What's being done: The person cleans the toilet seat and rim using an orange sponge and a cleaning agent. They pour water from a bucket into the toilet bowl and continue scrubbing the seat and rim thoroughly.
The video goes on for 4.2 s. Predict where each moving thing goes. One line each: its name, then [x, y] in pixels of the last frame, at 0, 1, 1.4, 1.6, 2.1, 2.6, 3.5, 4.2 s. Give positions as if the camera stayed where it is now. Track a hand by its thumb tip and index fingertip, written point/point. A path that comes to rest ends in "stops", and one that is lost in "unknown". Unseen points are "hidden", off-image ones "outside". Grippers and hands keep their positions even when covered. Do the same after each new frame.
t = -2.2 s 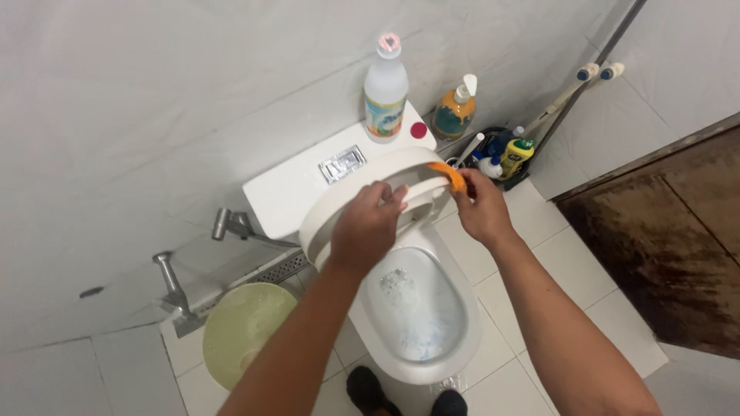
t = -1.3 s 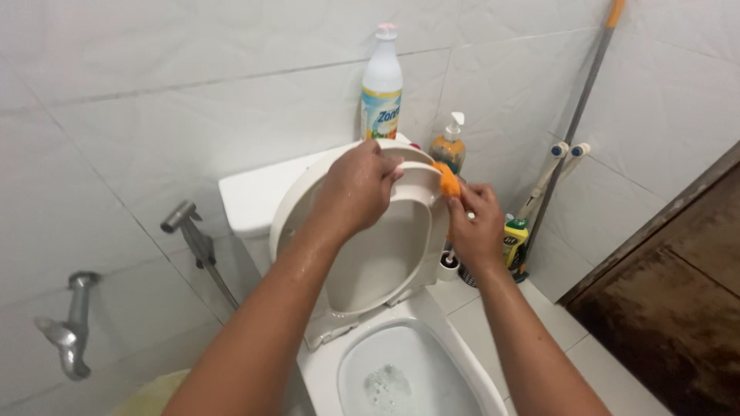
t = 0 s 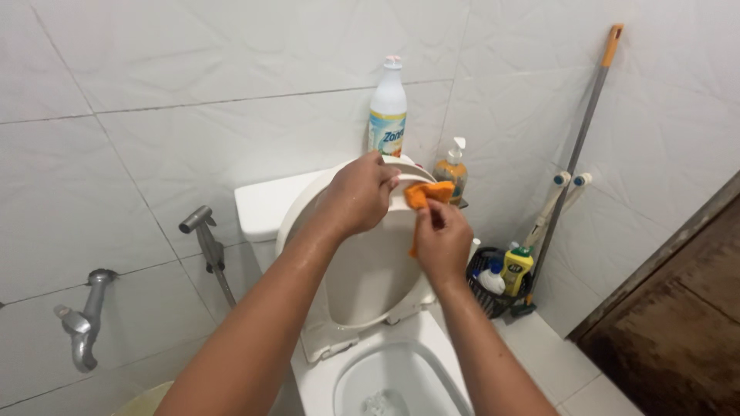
orange sponge: [427, 195] [444, 232] [440, 250] [440, 222] [443, 228] [419, 192] [421, 192] [431, 200]
right hand: [423, 205]/[425, 198] [435, 237]/[439, 235] [433, 251]/[435, 252] [439, 227]/[437, 225] [438, 234]/[438, 235] [419, 211]/[419, 198] [412, 213]/[418, 204] [418, 216]/[425, 217]

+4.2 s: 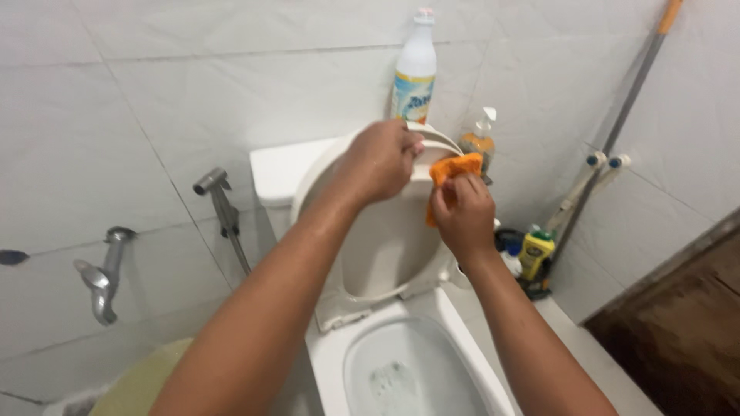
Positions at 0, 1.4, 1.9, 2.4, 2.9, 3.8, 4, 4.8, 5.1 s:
orange sponge: [454, 170] [424, 179] [403, 177] [430, 178] [433, 181] [395, 177] [413, 172] [355, 193] [355, 200]
left hand: [421, 143]/[415, 147] [405, 156]/[404, 146] [400, 144]/[399, 147] [404, 141]/[407, 135] [407, 142]/[409, 135] [389, 148]/[397, 133] [348, 175]/[355, 146] [334, 177]/[340, 159] [334, 181]/[339, 166]
right hand: [438, 187]/[447, 188] [416, 179]/[412, 183] [393, 191]/[395, 185] [429, 175]/[423, 178] [429, 178]/[424, 185] [380, 197]/[382, 188] [402, 177]/[405, 172] [357, 219]/[355, 205] [356, 225]/[352, 212]

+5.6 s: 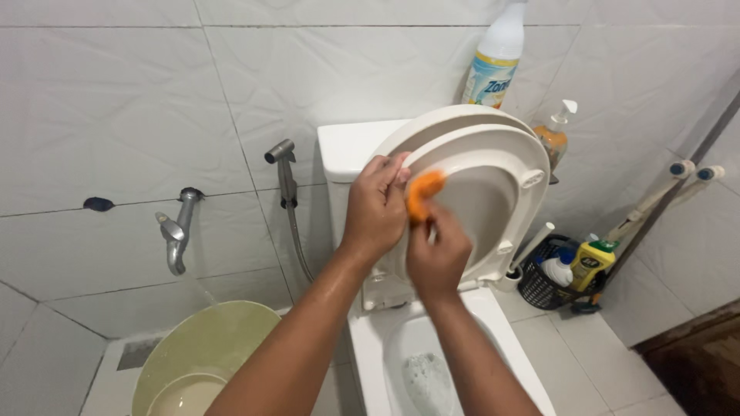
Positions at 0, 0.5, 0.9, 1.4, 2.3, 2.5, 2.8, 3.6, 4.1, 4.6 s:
orange sponge: [422, 192] [411, 206] [395, 266] [399, 274] [400, 268] [415, 272] [398, 269] [454, 272] [444, 270] [395, 280]
right hand: [422, 217]/[423, 201] [409, 237]/[409, 225] [398, 283]/[390, 270] [404, 290]/[395, 276] [402, 281]/[402, 278] [418, 291]/[415, 284] [398, 282]/[399, 283] [452, 290]/[450, 275] [435, 287]/[434, 277] [388, 285]/[399, 271]

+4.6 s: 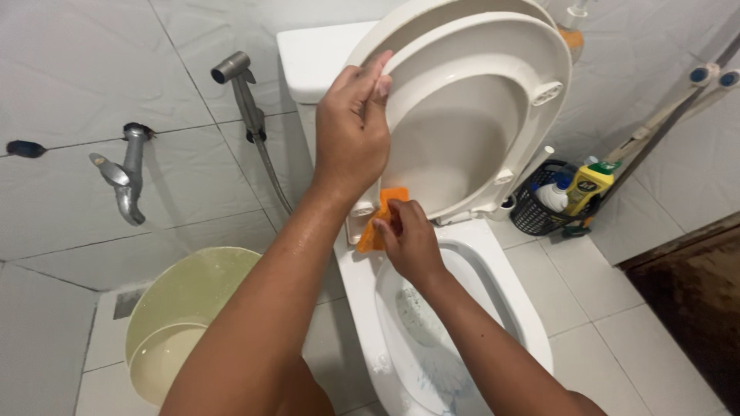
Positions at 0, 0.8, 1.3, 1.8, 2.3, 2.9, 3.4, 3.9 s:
orange sponge: [385, 214] [421, 204] [426, 209] [483, 193] [489, 186] [508, 186] [487, 193] [471, 193]
white toilet seat ring: [451, 134] [455, 131] [458, 133] [458, 134] [462, 137] [445, 132] [438, 127] [446, 131]
left hand: [385, 79]/[390, 53] [388, 78]/[393, 49] [389, 83]/[397, 56] [392, 77]/[396, 53] [390, 88]/[392, 53] [471, 199]/[486, 166] [472, 190]/[474, 174] [448, 195]/[450, 186]
right hand: [377, 220]/[390, 204] [413, 218]/[417, 216] [393, 218]/[397, 215] [455, 218]/[443, 205] [466, 213]/[453, 188] [467, 206]/[462, 195] [474, 208]/[500, 182] [450, 220]/[459, 198]

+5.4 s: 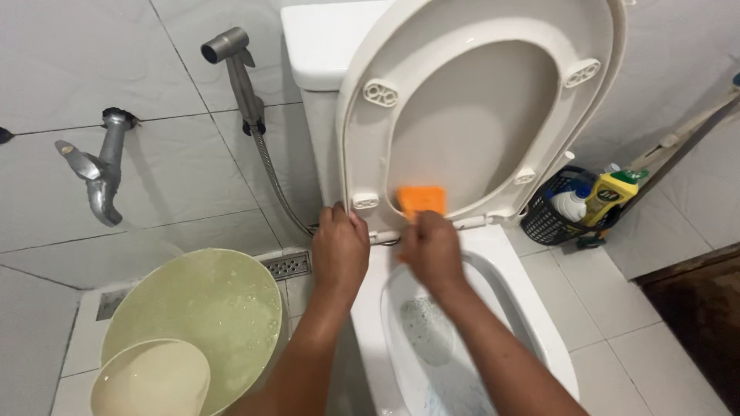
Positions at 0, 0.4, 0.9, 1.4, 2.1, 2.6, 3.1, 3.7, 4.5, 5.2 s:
orange sponge: [421, 202] [416, 199] [417, 199] [424, 202] [438, 201] [454, 193] [378, 209] [390, 198] [421, 201] [362, 207]
left hand: [353, 213]/[347, 211] [357, 214]/[345, 204] [357, 216]/[345, 207] [356, 216]/[346, 211] [354, 218]/[344, 211] [355, 217]/[346, 211] [352, 218]/[346, 208] [350, 218]/[344, 210] [351, 223]/[343, 215] [353, 230]/[342, 210]
right hand: [411, 228]/[416, 239] [408, 222]/[415, 234] [409, 222]/[416, 234] [418, 217]/[420, 228] [427, 215]/[427, 223] [446, 218]/[447, 215] [384, 194]/[381, 202] [389, 207]/[385, 208] [410, 221]/[415, 205] [384, 178]/[370, 184]

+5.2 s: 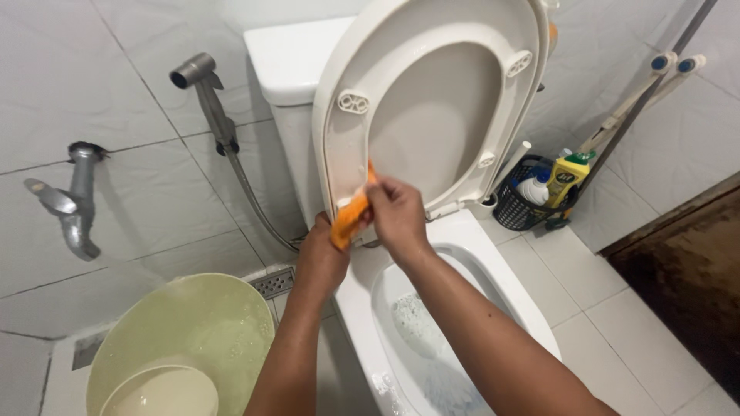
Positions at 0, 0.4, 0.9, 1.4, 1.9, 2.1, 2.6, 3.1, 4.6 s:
orange sponge: [353, 213] [356, 196] [364, 121] [367, 120] [367, 176] [478, 174] [535, 67] [521, 103] [472, 169]
white toilet seat ring: [430, 125] [433, 128] [436, 132] [440, 120] [441, 113] [444, 121] [438, 131] stops
left hand: [346, 236]/[332, 219] [342, 235]/[334, 227] [362, 57]/[319, 22] [379, 34]/[344, 49] [383, 31]/[343, 42] [387, 28]/[347, 29] outside stops
right hand: [370, 184]/[358, 191] [360, 176]/[367, 184] [335, 148]/[338, 133] [331, 143]/[334, 144] [361, 195]/[361, 188] [488, 173]/[485, 169] [512, 87]/[514, 80] [505, 111]/[505, 119] [460, 182]/[461, 175]

